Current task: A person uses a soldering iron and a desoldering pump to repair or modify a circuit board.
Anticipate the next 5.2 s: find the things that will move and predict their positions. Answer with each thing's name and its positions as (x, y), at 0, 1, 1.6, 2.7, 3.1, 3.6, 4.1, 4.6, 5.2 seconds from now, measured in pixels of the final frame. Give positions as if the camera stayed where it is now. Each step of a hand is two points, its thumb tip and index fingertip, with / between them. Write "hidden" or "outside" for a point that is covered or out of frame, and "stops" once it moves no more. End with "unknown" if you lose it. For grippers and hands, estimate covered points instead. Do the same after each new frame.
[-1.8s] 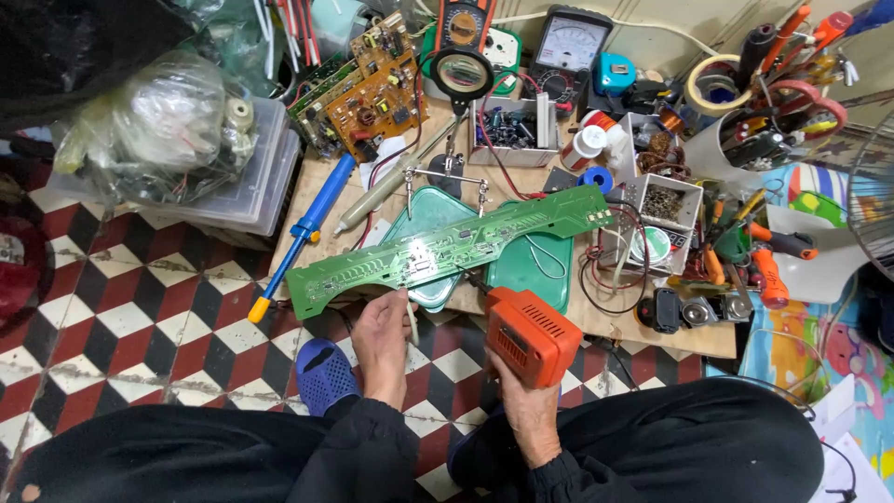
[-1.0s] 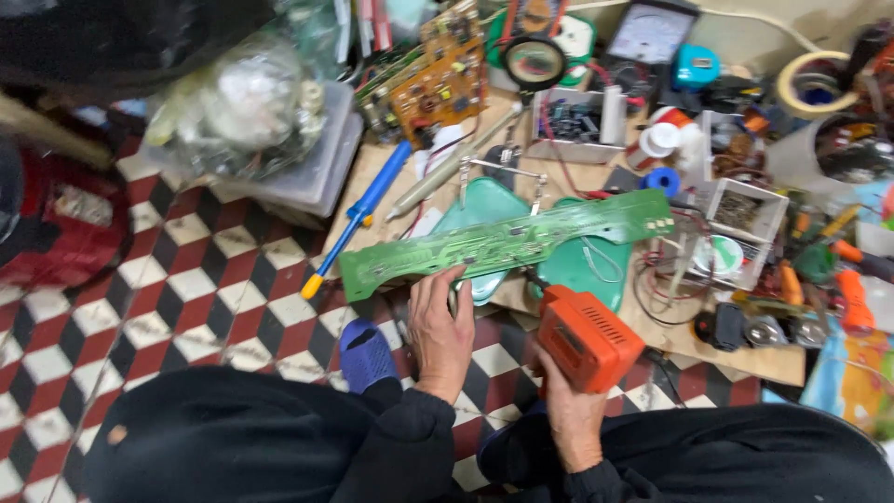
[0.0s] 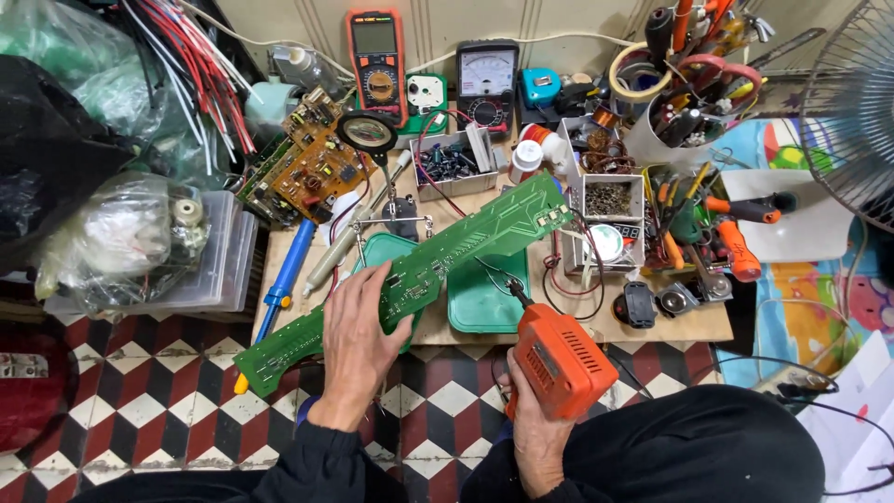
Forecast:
long green and orange circuit board: (408, 284) (403, 265) (420, 253) (417, 254) (417, 256) (416, 257) (414, 254) (422, 254) (357, 267)
left hand: (408, 323)/(387, 263) (394, 320)/(359, 262) (405, 327)/(371, 266) (406, 325)/(373, 267) (407, 325)/(373, 267) (406, 324)/(374, 267) (407, 322)/(376, 264) (417, 325)/(383, 268) (314, 284)/(368, 263)
right hand: (512, 362)/(561, 330) (504, 363)/(551, 330) (504, 357)/(512, 351) (502, 367)/(535, 340) (500, 366)/(542, 335) (502, 365)/(542, 334) (498, 362)/(511, 351) (504, 362)/(547, 330) (503, 361)/(526, 337)

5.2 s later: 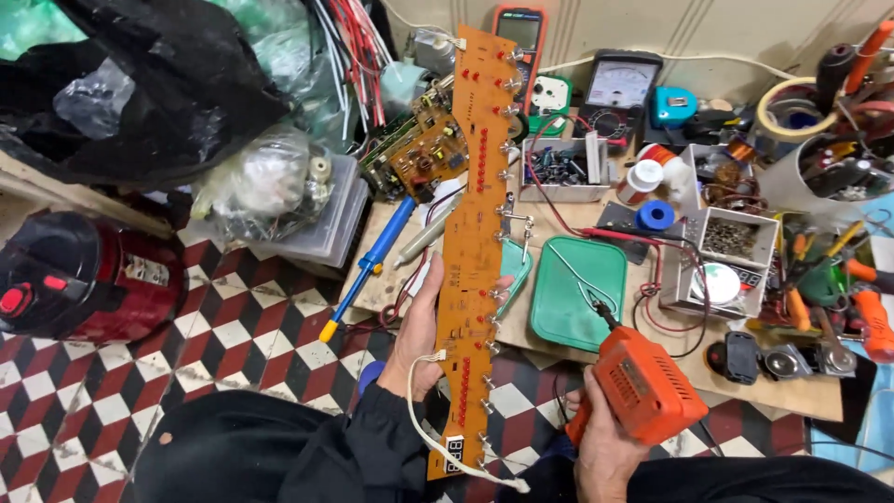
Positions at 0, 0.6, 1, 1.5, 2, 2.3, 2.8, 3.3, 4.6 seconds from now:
long green and orange circuit board: (475, 251) (451, 251) (434, 248) (435, 261) (435, 252) (431, 251) (372, 157) (256, 206) (328, 311)
orange soldering gun: (645, 386) (637, 376) (634, 372) (636, 370) (632, 364) (639, 369) (671, 384) (670, 386) (603, 322)
left hand: (435, 259)/(484, 250) (420, 254)/(453, 237) (406, 257)/(432, 239) (405, 262)/(413, 250) (411, 264)/(419, 253) (421, 269)/(432, 256) (350, 173)/(360, 157) (290, 185)/(292, 176) (348, 312)/(358, 295)
right hand: (591, 377)/(619, 359) (585, 370)/(601, 358) (582, 367)/(599, 358) (584, 364)/(599, 357) (580, 360)/(600, 352) (586, 364)/(607, 353) (611, 370)/(671, 350) (610, 372)/(675, 350) (650, 354)/(674, 320)

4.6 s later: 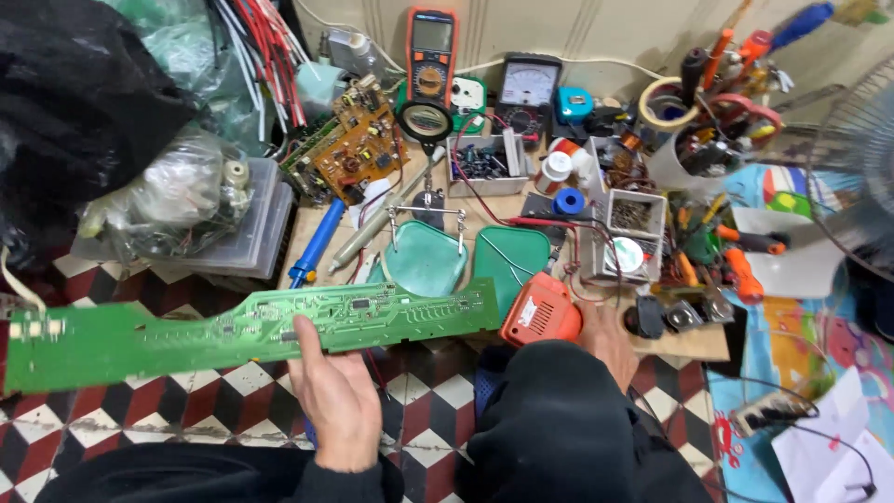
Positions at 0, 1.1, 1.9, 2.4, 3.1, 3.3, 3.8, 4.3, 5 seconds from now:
long green and orange circuit board: (272, 327) (302, 318) (357, 289) (366, 295) (344, 295) (357, 291) stops
orange soldering gun: (545, 313) (532, 282) stops
left hand: (296, 326)/(304, 308) (301, 322)/(311, 308) (355, 285)/(363, 294) (379, 301)/(381, 331) (456, 226)/(456, 238) (472, 228)/(465, 247) (475, 217)/(468, 238) (476, 228)/(473, 237) (467, 227)/(473, 233)
right hand: (587, 338)/(604, 305) (546, 273)/(555, 258) (452, 350)/(448, 325) (438, 277)/(436, 285) (440, 291)/(429, 297) stops

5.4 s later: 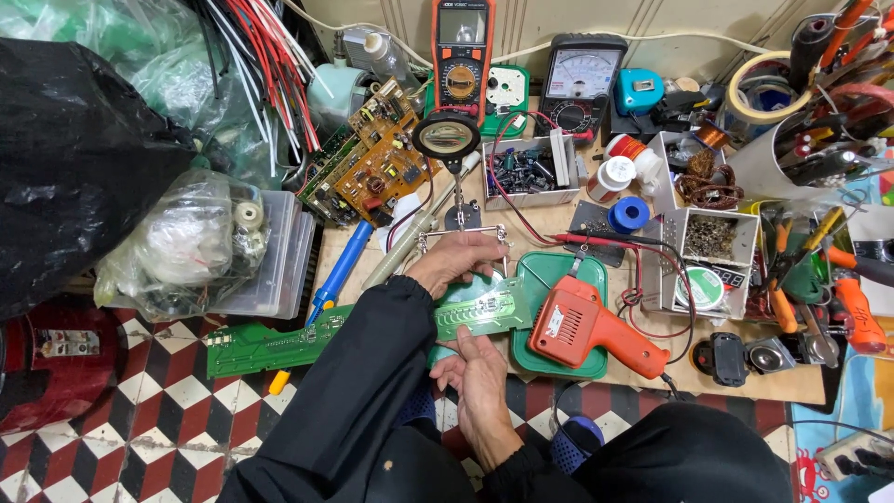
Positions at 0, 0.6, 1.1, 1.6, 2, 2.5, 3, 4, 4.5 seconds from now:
left hand: (502, 253)/(503, 251) (506, 252)/(505, 245) (504, 252)/(503, 246) (503, 251)/(502, 245) (502, 250)/(501, 245) (464, 241)/(456, 230) (414, 268)/(418, 265) (438, 265)/(434, 271) (434, 266)/(429, 274)
right hand: (465, 329)/(451, 334) (466, 328)/(455, 338) (464, 327)/(455, 339) (465, 327)/(455, 338) (465, 326)/(453, 335) (467, 322)/(457, 328) (463, 323)/(463, 330) (469, 318)/(470, 331) (470, 317)/(472, 329)

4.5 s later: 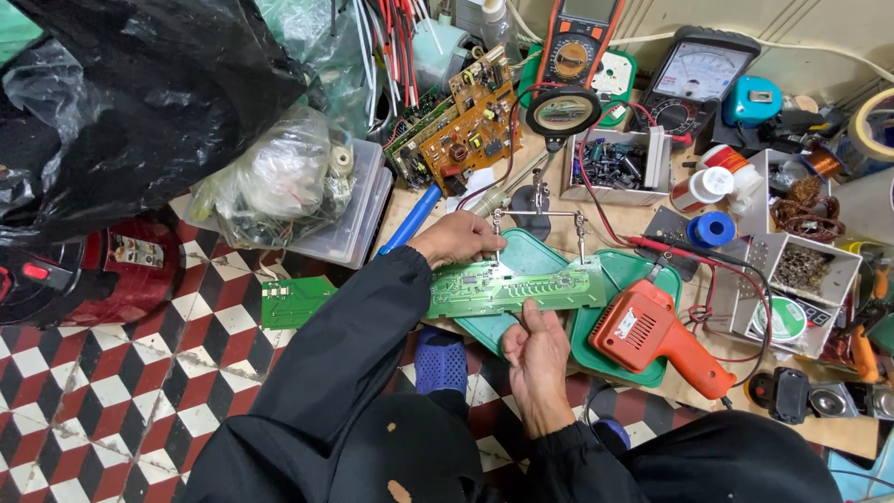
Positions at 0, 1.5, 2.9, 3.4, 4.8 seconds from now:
long green and orange circuit board: (436, 295) (438, 301) (409, 274) (407, 266) (430, 271)
left hand: (502, 245)/(494, 252) (465, 238)/(455, 223) (336, 289)/(349, 280) (343, 274)/(356, 266) (352, 269)/(359, 271)
right hand: (533, 300)/(533, 312) (666, 336)/(666, 303) (580, 272)/(578, 236) (511, 275)/(507, 240) (366, 202)/(400, 204)

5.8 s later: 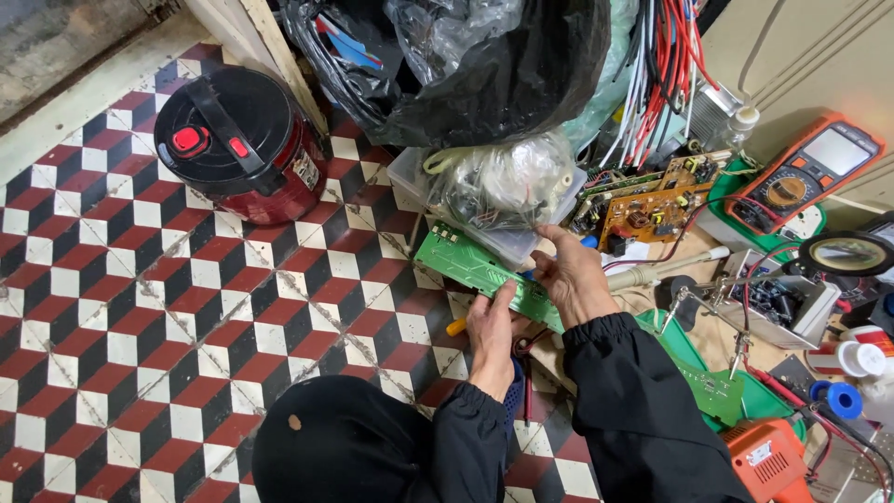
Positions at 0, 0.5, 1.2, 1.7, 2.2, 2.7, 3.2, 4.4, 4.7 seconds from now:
long green and orange circuit board: (559, 316) (581, 314) (580, 319) (587, 326) (582, 332) (570, 315) stops
blue desoldering pump: (522, 278) (522, 278) (522, 278) (522, 278) (522, 278) (522, 278) (522, 278) (391, 419) outside
left hand: (511, 284)/(504, 290) (519, 286)/(498, 296) (521, 336)/(527, 338) (699, 440)/(702, 398) (704, 428)/(736, 400) outside/(837, 313) (531, 357)/(512, 369) (354, 480)/(348, 464) outside
right hand: (540, 227)/(566, 244) (543, 242)/(550, 244) outside outside outside outside outside outside outside

